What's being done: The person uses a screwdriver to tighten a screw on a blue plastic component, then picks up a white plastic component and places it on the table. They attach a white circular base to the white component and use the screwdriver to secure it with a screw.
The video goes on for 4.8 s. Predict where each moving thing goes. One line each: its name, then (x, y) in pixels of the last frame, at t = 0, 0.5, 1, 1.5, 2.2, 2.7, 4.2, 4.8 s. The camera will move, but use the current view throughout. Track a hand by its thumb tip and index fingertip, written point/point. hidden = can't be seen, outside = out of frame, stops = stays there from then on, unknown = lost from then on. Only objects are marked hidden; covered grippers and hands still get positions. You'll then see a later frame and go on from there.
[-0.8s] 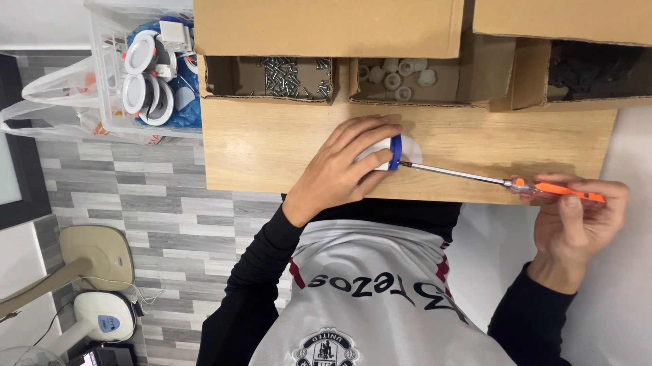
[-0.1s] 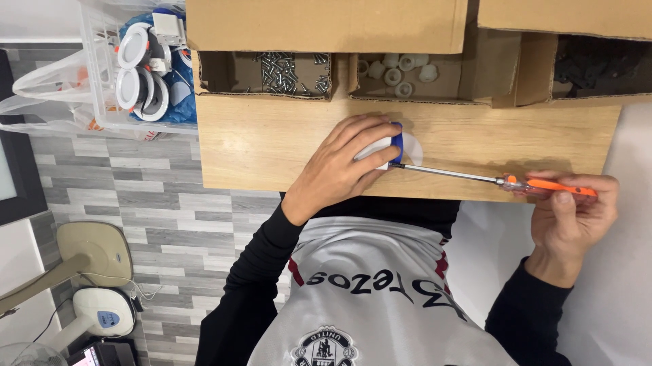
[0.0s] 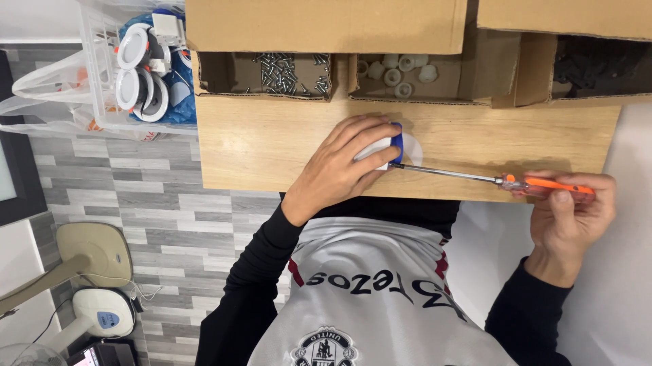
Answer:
right hand: (558, 189)/(564, 180) (537, 193)/(543, 181) (519, 200)/(538, 198) (524, 198)/(532, 185) (528, 189)/(527, 183) (547, 187)/(529, 171) (532, 188)/(532, 178) (534, 184)/(529, 176)

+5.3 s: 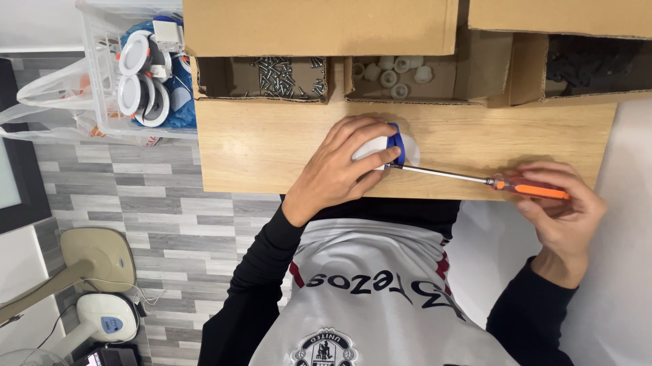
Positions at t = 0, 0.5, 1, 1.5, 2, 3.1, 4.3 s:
orange-handled screwdriver: (494, 183) (494, 180) (496, 183) (494, 185) (496, 182) (517, 160) (487, 139)
white and blue plastic component: (381, 147) (381, 146) (381, 147) (380, 147) (380, 146) (377, 148) (394, 151)
left hand: (386, 162)/(396, 152) (394, 166)/(394, 151) (387, 166)/(394, 154) (384, 164)/(392, 156) (384, 163)/(392, 156) (330, 115)/(322, 107) (410, 178)/(413, 131)
right hand: (515, 201)/(529, 173) (512, 194)/(536, 175) (526, 191)/(541, 180) (525, 194)/(527, 180) (519, 198)/(531, 196) (546, 174)/(561, 173) (504, 156)/(518, 145)

